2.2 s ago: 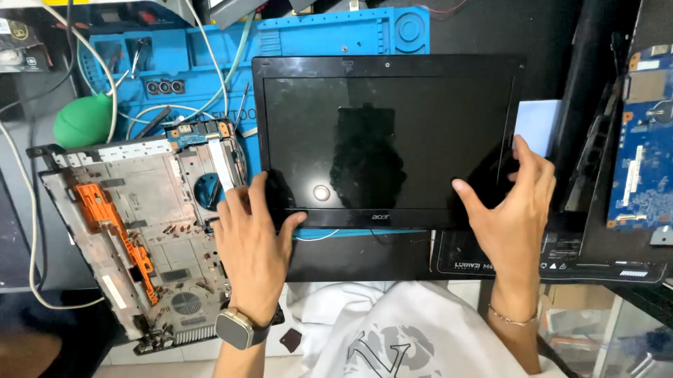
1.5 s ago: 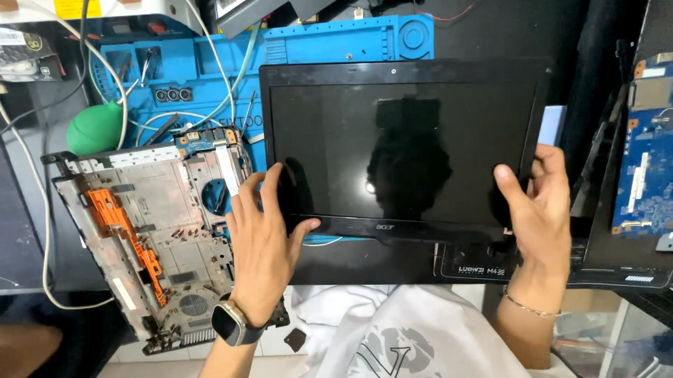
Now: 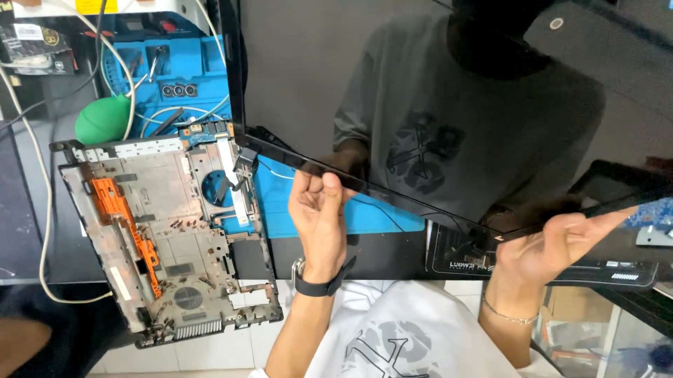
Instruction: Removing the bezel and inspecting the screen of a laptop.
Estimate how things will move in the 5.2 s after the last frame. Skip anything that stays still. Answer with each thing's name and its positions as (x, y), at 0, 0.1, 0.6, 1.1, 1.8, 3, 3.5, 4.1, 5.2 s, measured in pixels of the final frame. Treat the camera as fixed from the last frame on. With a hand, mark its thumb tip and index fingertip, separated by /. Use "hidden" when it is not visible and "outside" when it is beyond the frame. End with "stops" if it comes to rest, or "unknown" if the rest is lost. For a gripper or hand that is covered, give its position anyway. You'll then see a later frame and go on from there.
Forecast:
black Acer laptop screen assembly: (452, 89) (451, 94) (433, 118) (427, 111) (388, 112) (394, 113) (398, 120) (395, 125) (394, 128)
left hand: (332, 176)/(327, 157) (312, 170)/(316, 159) (324, 179)/(326, 158) (314, 179)/(307, 162) (327, 176)/(308, 163) (330, 192)/(344, 163) (324, 190)/(345, 159) (356, 228)/(347, 194) (341, 206)/(334, 177)
right hand: (557, 213)/(629, 195) (559, 217)/(638, 200) (566, 253)/(631, 240) (559, 233)/(622, 216) (478, 151)/(498, 119) (385, 203)/(386, 178) (394, 199)/(384, 171) (392, 201)/(384, 169) (401, 197)/(391, 165)

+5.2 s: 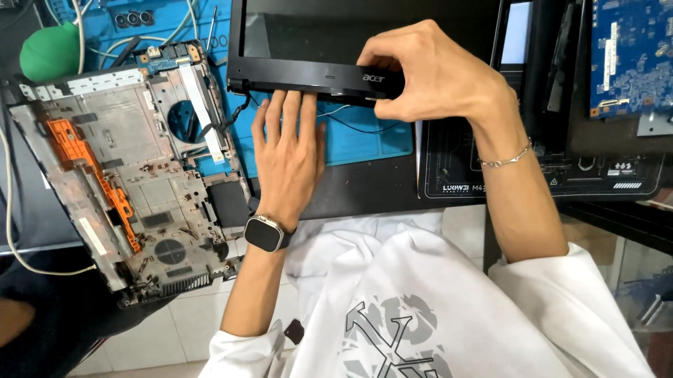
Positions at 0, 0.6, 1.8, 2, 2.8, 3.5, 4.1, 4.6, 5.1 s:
left hand: (318, 125)/(306, 87) (329, 134)/(335, 93) (385, 145)/(377, 114) (387, 146)/(377, 124) (381, 159)/(362, 114) (341, 154)/(340, 143) (348, 142)/(339, 96) (328, 121)/(337, 90) (329, 111)/(338, 81)
right hand: (382, 101)/(368, 64) (380, 103)/(367, 68) (380, 111)/(375, 80) (382, 113)/(383, 82) (375, 108)/(370, 91) (375, 115)/(360, 101) (392, 123)/(363, 95) (402, 104)/(391, 78) (391, 109)/(390, 78)

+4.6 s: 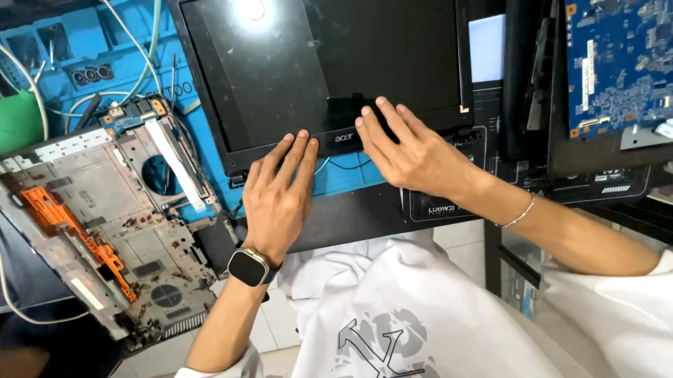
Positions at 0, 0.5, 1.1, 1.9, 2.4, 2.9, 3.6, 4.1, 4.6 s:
black Acer laptop screen assembly: (328, 59) (328, 56) (327, 42) (328, 8) (325, 7) (322, 2) outside (311, 4) (309, 3)
left hand: (308, 167)/(312, 138) (307, 159)/(311, 132) (319, 122)/(310, 94) (366, 82)/(368, 54) (402, 75)/(425, 54) (401, 82)/(421, 51) (510, 83)/(529, 43) (511, 87)/(547, 51) (514, 85)/(547, 51)
right hand: (380, 141)/(366, 118) (369, 148)/(365, 120) (372, 114)/(376, 81) (483, 68)/(458, 44) (484, 74)/(462, 44) (500, 92)/outside (547, 39)/(536, 28) (539, 42)/(537, 39) (545, 57)/(572, 62)

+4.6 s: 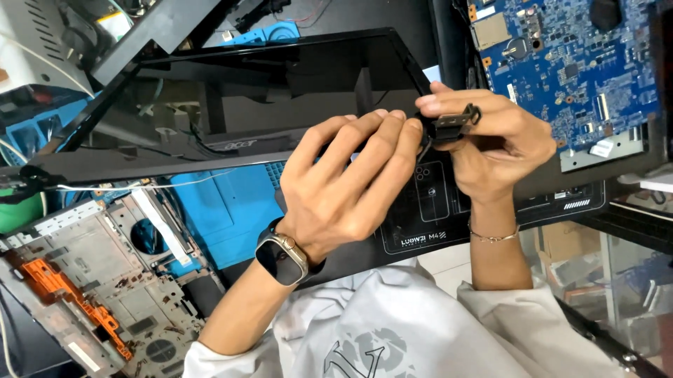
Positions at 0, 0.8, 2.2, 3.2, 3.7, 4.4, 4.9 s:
black Acer laptop screen assembly: (247, 102) (245, 100) (245, 116) (251, 120) (250, 117) (215, 128) (223, 131)
left hand: (403, 141)/(412, 118) (370, 140)/(384, 121) (249, 167)/(249, 153) (106, 184)/(119, 176) (89, 219)/(112, 198) (86, 203)/(101, 185) (69, 222)/(87, 197)
right hand: (436, 114)/(456, 116) (449, 109)/(468, 117) (420, 129)/(447, 116) (437, 122)/(464, 119) (442, 122)/(467, 116) (246, 154)/(238, 147) (263, 151)/(261, 151)

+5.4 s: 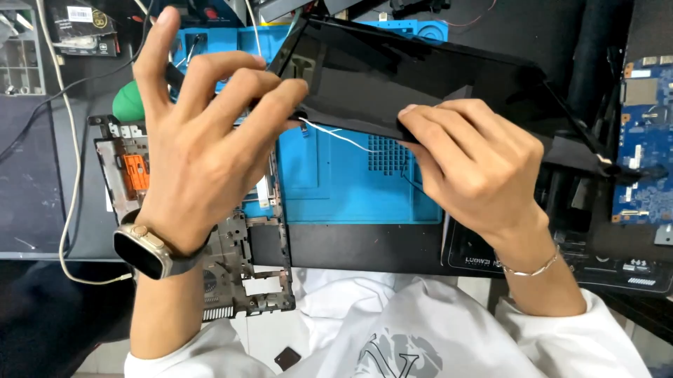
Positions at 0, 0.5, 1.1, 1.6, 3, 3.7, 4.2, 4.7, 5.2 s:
black Acer laptop screen assembly: (421, 90) (412, 108) (407, 122) (413, 133) (412, 133) (414, 132) (419, 134) (440, 127) (443, 133)
left hand: (271, 114)/(286, 98) (271, 159)/(267, 133) (259, 212)/(264, 158) (292, 196)/(284, 224) (305, 198)/(298, 208) (306, 193)/(302, 206) (314, 186)/(309, 195) (308, 186)/(309, 186) (304, 197)/(306, 189)
right hand: (408, 131)/(408, 115) (402, 171)/(403, 151) (389, 201)/(382, 175) (395, 215)/(381, 193) (359, 220)/(359, 196) (325, 239)/(324, 220) (357, 264)/(358, 258) (497, 181)/(556, 160) (550, 141)/(581, 119)

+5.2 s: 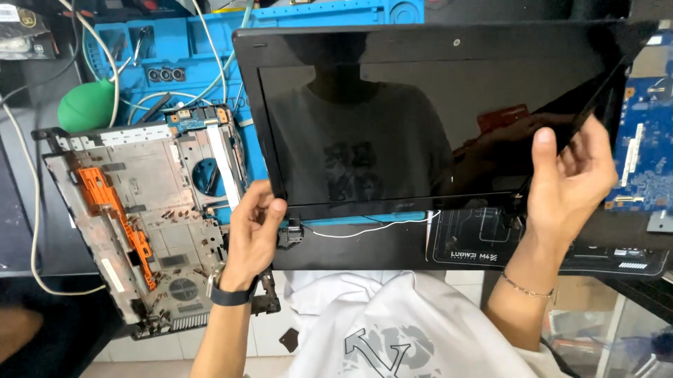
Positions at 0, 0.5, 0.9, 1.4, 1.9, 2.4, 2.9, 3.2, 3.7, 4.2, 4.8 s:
black Acer laptop screen assembly: (426, 124) (434, 124) (437, 129) (435, 134) (421, 117) (392, 139) (388, 120) (388, 123) (398, 117) stops
left hand: (281, 200)/(283, 191) (283, 207)/(286, 197) (282, 207)/(280, 209) (289, 208)/(286, 206) (276, 201)/(267, 189) (245, 235)/(261, 214) (255, 211)/(250, 192) (257, 212)/(258, 200) (289, 226)/(295, 206) (285, 219)/(287, 200) (287, 222)/(286, 215)
right hand: (542, 128)/(575, 101) (551, 133)/(563, 128) (572, 139)/(578, 152) (577, 158)/(588, 166) (549, 136)/(566, 121) (514, 136)/(515, 109) (574, 166)/(534, 124) (501, 184)/(514, 145) (369, 212)/(367, 181) (363, 211)/(355, 185) (326, 205)/(324, 179)

